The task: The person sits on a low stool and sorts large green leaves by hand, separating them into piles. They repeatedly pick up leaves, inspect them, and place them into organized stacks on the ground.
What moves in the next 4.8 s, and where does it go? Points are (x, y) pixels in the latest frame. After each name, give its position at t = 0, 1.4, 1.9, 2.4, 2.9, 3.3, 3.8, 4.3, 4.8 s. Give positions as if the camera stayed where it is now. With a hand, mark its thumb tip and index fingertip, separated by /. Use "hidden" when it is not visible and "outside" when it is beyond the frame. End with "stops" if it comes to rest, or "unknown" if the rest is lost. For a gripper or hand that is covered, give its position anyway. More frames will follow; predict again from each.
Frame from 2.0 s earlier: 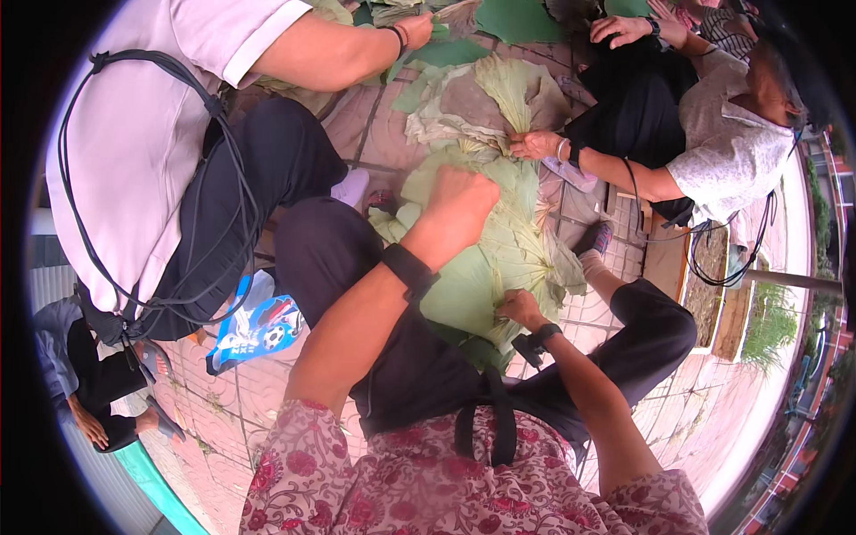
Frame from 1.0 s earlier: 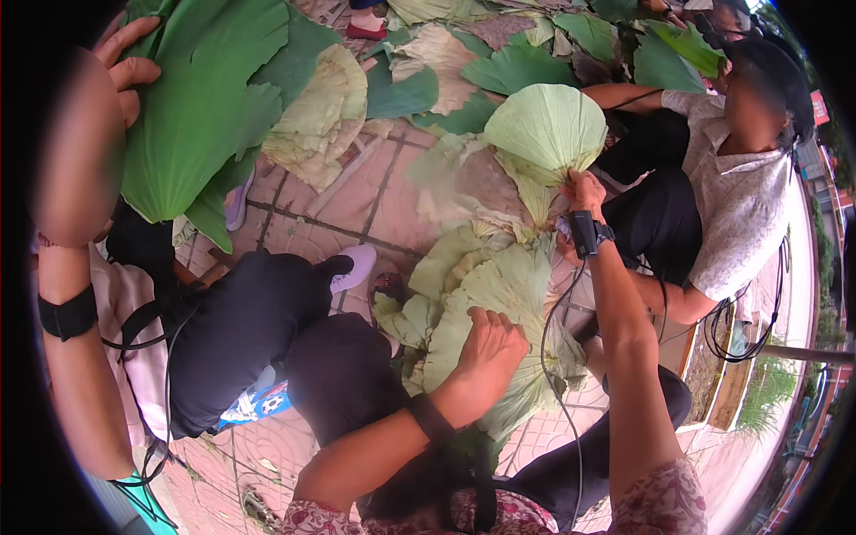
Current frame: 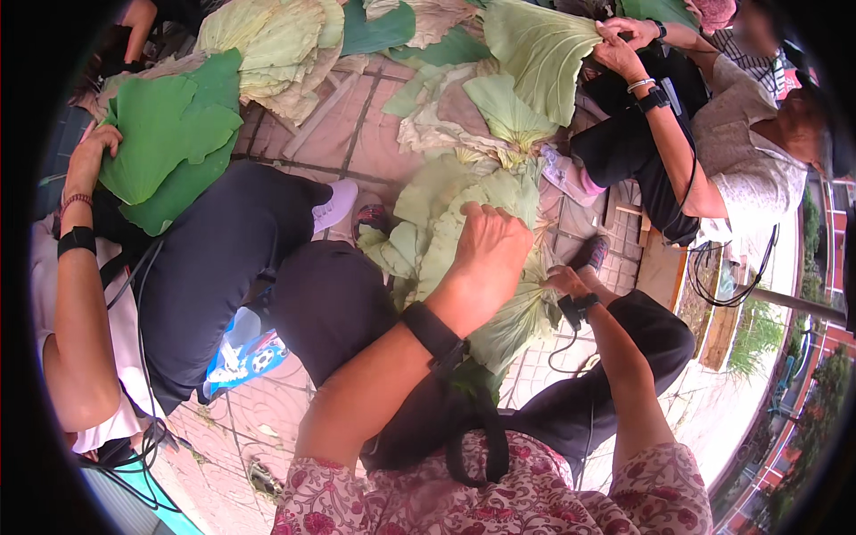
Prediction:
large pale green veined lotus leaf: (481, 247) (480, 283) (476, 284) (501, 87) (494, 94) (486, 105) stops
pale green wrinkled lotus leaf: hidden hidden hidden (493, 240) (493, 240) (493, 240) (498, 253) (484, 267) (480, 270)
left hand: (488, 255)/(501, 241) (476, 231)/(465, 226) (478, 235)/(466, 229) (455, 254)/(469, 236) (463, 266)/(474, 242) (469, 258)/(481, 237) (462, 239)/(474, 234) (465, 242)/(460, 239) (459, 240)/(449, 234)
right hand: (543, 287)/(544, 274) (516, 314)/(523, 303) (520, 284)/(517, 278) (582, 121)/(578, 118) (528, 136)/(520, 140) (536, 172)/(543, 166) (520, 294)/(531, 288) (520, 302)/(527, 291) (518, 301)/(524, 292)

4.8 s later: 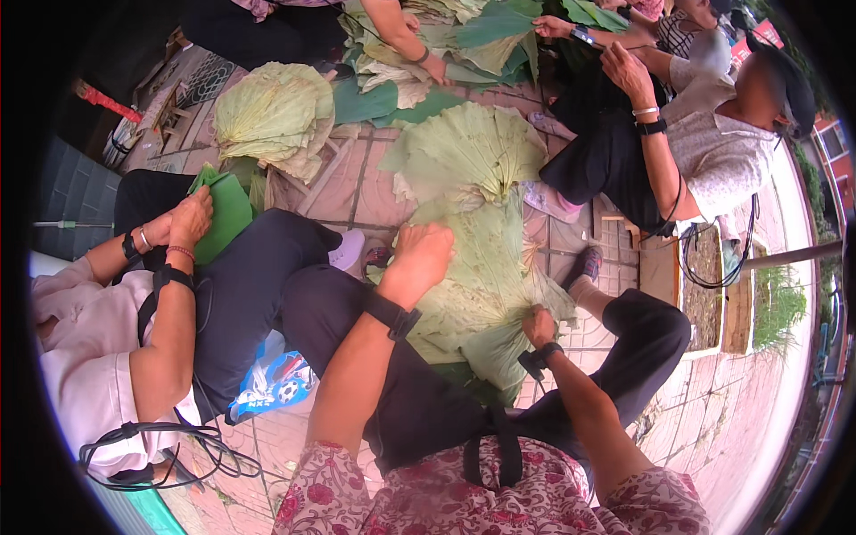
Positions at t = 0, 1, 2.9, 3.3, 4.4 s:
pale green wrinkled lotus leaf: (479, 288) (466, 270) (498, 128) (475, 151) (475, 151)
yellow-green lotus leaf with brown spots: hidden hidden (379, 159) (379, 159) (461, 317)
left hand: (448, 255)/(440, 252) (455, 261)/(446, 256) (464, 257)/(468, 245) (454, 263)/(462, 248) (427, 295)/(413, 283)
right hand: (526, 320)/(531, 311) (508, 311)/(520, 302) (505, 173)/(508, 170) (497, 242)/(499, 241) (486, 303)/(485, 309)

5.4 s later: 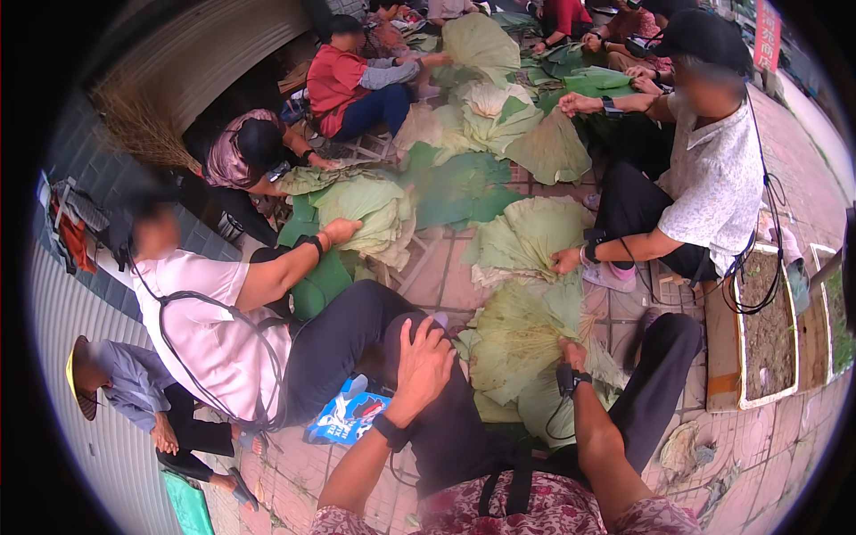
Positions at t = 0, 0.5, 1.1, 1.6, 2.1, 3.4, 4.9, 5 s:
yellow-green lotus leaf with brown spots: (522, 337) (518, 339) (497, 343) (378, 309) (327, 289) (383, 249) (438, 204) (492, 194)
left hand: (452, 353)/(448, 347) (458, 349)/(453, 339) (556, 352)/(552, 369) (551, 340)/(549, 345) (549, 345)/(548, 352) (540, 331)/(539, 339) (553, 326)/(550, 322) (557, 329)/(551, 324)
right hand: (562, 338)/(562, 348) (549, 337)/(552, 342) (573, 319)/(575, 320) (574, 343)/(572, 343) (569, 300)/(564, 306) (570, 302)/(568, 315) (550, 218)/(549, 224) (565, 254)/(571, 250)

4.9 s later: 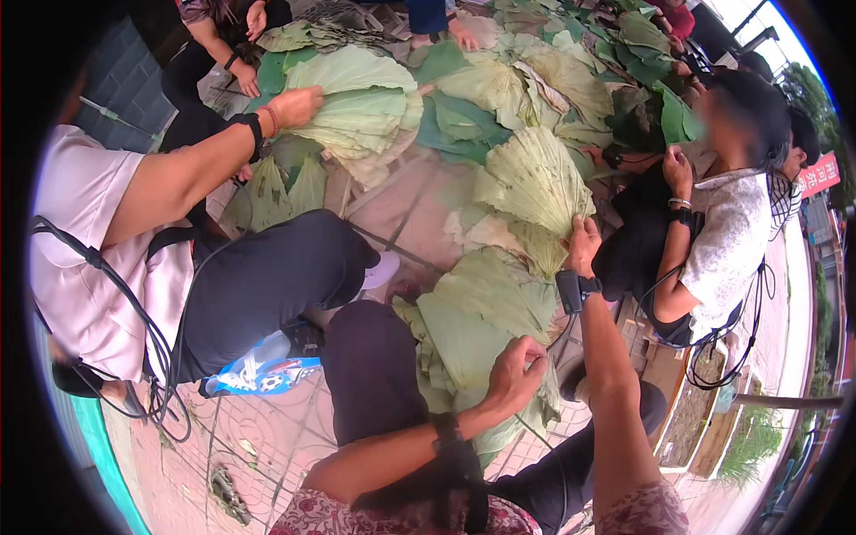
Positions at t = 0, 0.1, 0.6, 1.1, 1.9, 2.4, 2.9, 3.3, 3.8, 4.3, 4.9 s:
yellow-green lotus leaf with brown spots: (535, 182) (580, 189) (548, 219) (548, 219) (548, 219) hidden hidden hidden hidden hidden hidden
folded pale green lotus leaf: (502, 290) (502, 290) (512, 280) (512, 294) (562, 172) (529, 212) (557, 213) hidden hidden hidden hidden
smooth light green fan-shaped lotus leaf: (465, 340) (465, 340) (465, 340) (465, 340) (465, 340) (465, 340) (465, 340) (475, 339) (482, 317) (496, 336) (505, 218)
left hand: (543, 359)/(540, 351) (549, 368)/(544, 358) (559, 407)/(555, 403) (543, 400)/(537, 398) (534, 415)/(540, 406) (519, 421)/(530, 405) (516, 430)/(527, 416) (510, 402)/(518, 388) (505, 351)/(498, 339) (499, 290)/(488, 289) (505, 322)/(504, 312)
right hand: (574, 216)/(568, 219) (558, 250)/(564, 249) (547, 312)/(553, 311) (531, 340)/(547, 334) (598, 211)/(594, 215) (544, 256)/(540, 258) (545, 319)/(542, 320) (475, 390)/(472, 395) (466, 360)/(465, 357) (478, 340)/(479, 337) (529, 249)/(532, 252)

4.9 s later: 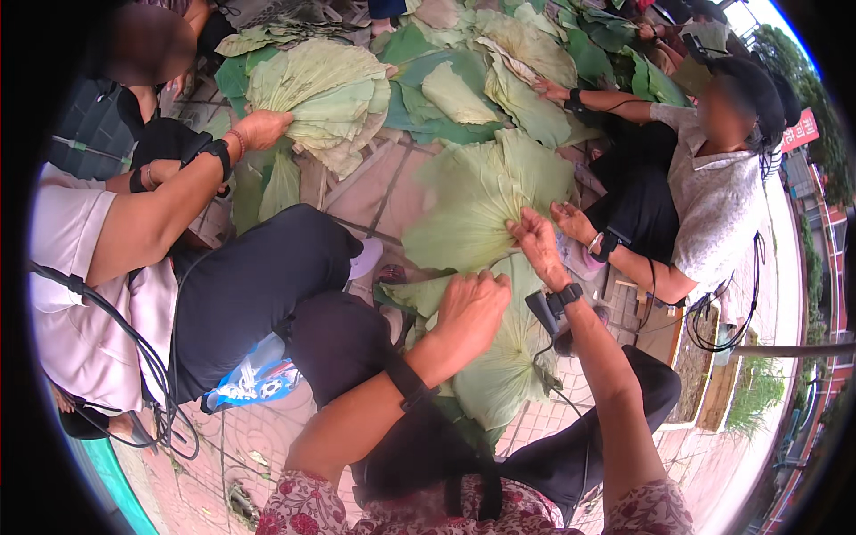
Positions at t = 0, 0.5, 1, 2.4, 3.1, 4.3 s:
smooth light green fan-shaped lotus leaf: (484, 198) (528, 166) (521, 189) (521, 189) hidden hidden
pale green pleated lotus leaf: (506, 334) (506, 334) (506, 334) (482, 378) (517, 149) (507, 183)
left hand: (494, 301)/(491, 291) (479, 326)/(490, 307) (494, 296)/(484, 291) (497, 299)/(491, 296) (477, 308)/(486, 300) (480, 290)/(476, 280)
right hand: (507, 224)/(510, 226) (536, 201)/(536, 204) (535, 275)/(532, 278) (512, 334)/(524, 330) (572, 188)/(572, 188) (538, 296)/(534, 298)

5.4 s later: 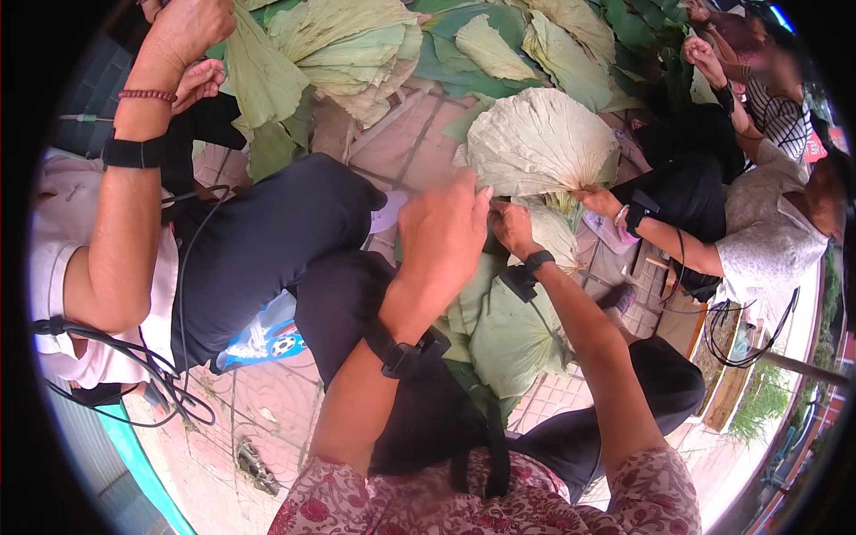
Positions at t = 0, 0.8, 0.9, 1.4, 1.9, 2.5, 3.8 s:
dark green lotus leaf with pale underside: hidden (594, 199) (569, 212) (573, 282) (575, 218) (572, 294) (586, 135)
left hand: (486, 195)/(467, 196) (587, 305)/(585, 233) (575, 290)/(582, 240) (509, 221)/(531, 220) (539, 210)/(558, 215) (505, 219)/(514, 213) (520, 219)/(513, 200)
right hand: (491, 218)/(490, 213) (593, 208)/(576, 201) (589, 224)/(568, 211) (602, 249)/(607, 211) (595, 253)/(556, 234) (631, 243)/(619, 241) (496, 236)/(496, 240)

